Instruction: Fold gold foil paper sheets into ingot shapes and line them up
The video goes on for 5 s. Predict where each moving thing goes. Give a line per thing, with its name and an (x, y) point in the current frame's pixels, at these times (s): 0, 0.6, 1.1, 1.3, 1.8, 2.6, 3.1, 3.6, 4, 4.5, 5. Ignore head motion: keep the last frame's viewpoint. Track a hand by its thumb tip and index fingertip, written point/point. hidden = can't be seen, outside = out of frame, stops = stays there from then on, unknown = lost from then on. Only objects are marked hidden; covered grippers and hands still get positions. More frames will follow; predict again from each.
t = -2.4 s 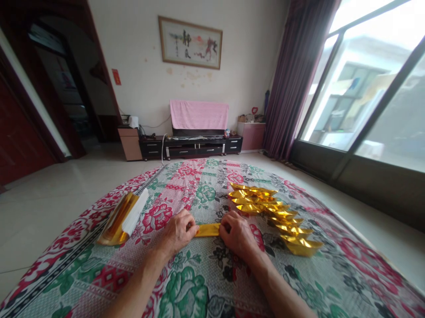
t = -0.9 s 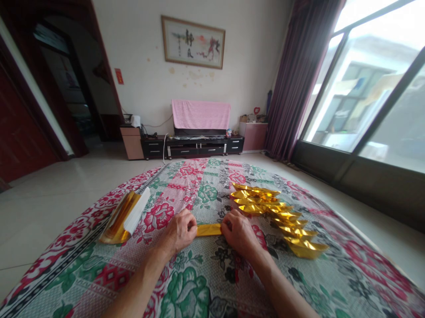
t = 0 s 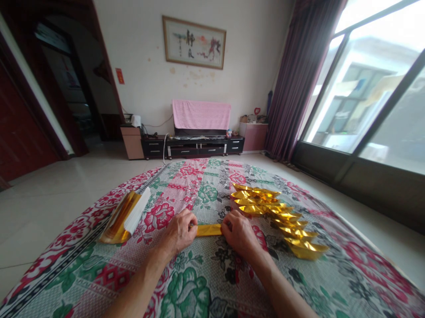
left hand: (193, 225)/(196, 227) (193, 225)/(197, 227) (193, 226)/(199, 228) (194, 227)/(200, 230) (194, 226)/(201, 231) (194, 226)/(200, 231) (194, 226)/(200, 230) (188, 227)/(198, 223) (185, 223)/(196, 220) (192, 220)/(197, 218) (186, 222)/(192, 218)
right hand: (227, 224)/(226, 229) (226, 225)/(225, 223) (224, 224)/(224, 229) (220, 225)/(220, 232) (218, 227)/(218, 229) (233, 230)/(227, 228) (213, 229)/(207, 230) stops

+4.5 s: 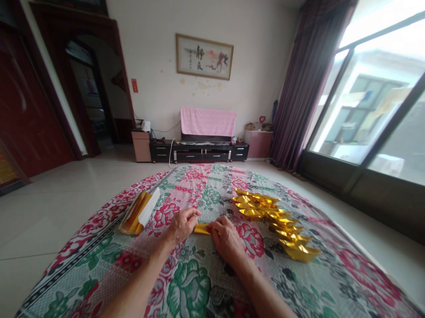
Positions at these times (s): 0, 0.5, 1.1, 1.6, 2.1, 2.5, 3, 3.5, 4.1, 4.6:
left hand: (196, 219)/(201, 217) (191, 220)/(196, 218) (192, 223)/(195, 224) (192, 223)/(194, 223) (191, 221)/(195, 223) (191, 221)/(194, 223) (192, 221)/(194, 223) (195, 230)/(197, 227) (196, 222)/(198, 224) (194, 233)/(199, 235)
right hand: (214, 227)/(208, 230) (212, 228)/(208, 230) (211, 228)/(209, 229) (206, 230)/(210, 228) (200, 229)/(209, 226) (193, 230)/(208, 225) (214, 229)/(210, 228) (208, 232)/(210, 228) (211, 227)/(209, 226) (218, 237)/(215, 237)

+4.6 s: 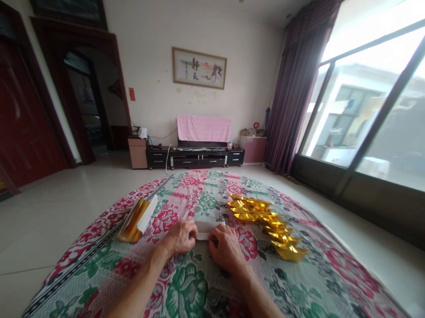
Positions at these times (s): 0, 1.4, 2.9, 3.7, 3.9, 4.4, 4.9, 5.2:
left hand: (191, 238)/(196, 240) (199, 229)/(202, 226) (198, 243)/(202, 235) (200, 241)/(199, 249) (200, 239)/(199, 247) (199, 241)/(200, 244) stops
right hand: (214, 240)/(211, 240) (223, 230)/(220, 233) (218, 250)/(214, 250) (221, 242)/(216, 248) (221, 240)/(218, 247) (221, 240)/(221, 245) stops

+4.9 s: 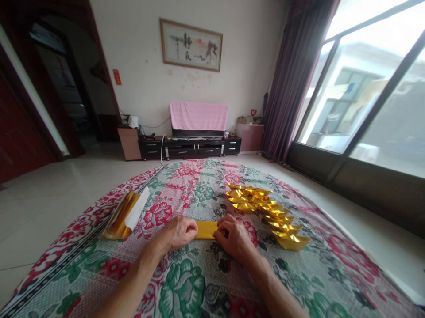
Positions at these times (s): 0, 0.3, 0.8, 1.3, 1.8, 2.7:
left hand: (194, 232)/(195, 237) (194, 233)/(195, 236) (194, 232)/(196, 235) (194, 222)/(197, 227) (199, 212)/(195, 205) (208, 232)/(217, 230)
right hand: (220, 232)/(219, 236) (220, 231)/(218, 236) (220, 232)/(219, 236) (217, 232)/(212, 228) (210, 226)/(211, 215) (220, 216)/(217, 225)

